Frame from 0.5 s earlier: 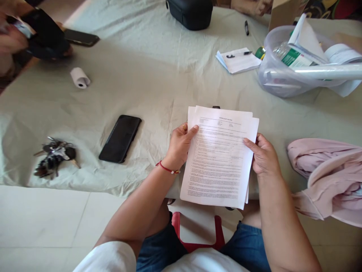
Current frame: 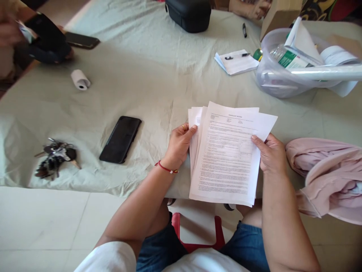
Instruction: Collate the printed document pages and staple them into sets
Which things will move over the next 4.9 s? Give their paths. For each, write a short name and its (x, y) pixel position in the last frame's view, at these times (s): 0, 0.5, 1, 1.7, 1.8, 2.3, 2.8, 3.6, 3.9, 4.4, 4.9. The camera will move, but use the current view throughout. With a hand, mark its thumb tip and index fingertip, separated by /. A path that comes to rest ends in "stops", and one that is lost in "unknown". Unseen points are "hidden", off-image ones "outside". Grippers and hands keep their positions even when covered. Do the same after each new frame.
left hand: (201, 124)/(195, 132) (199, 122)/(199, 125) (208, 130)/(205, 131) (193, 118)/(199, 127) (191, 118)/(198, 127) (195, 122)/(196, 130) (195, 122)/(200, 130) (197, 123)/(202, 130) (199, 123)/(202, 131) stops

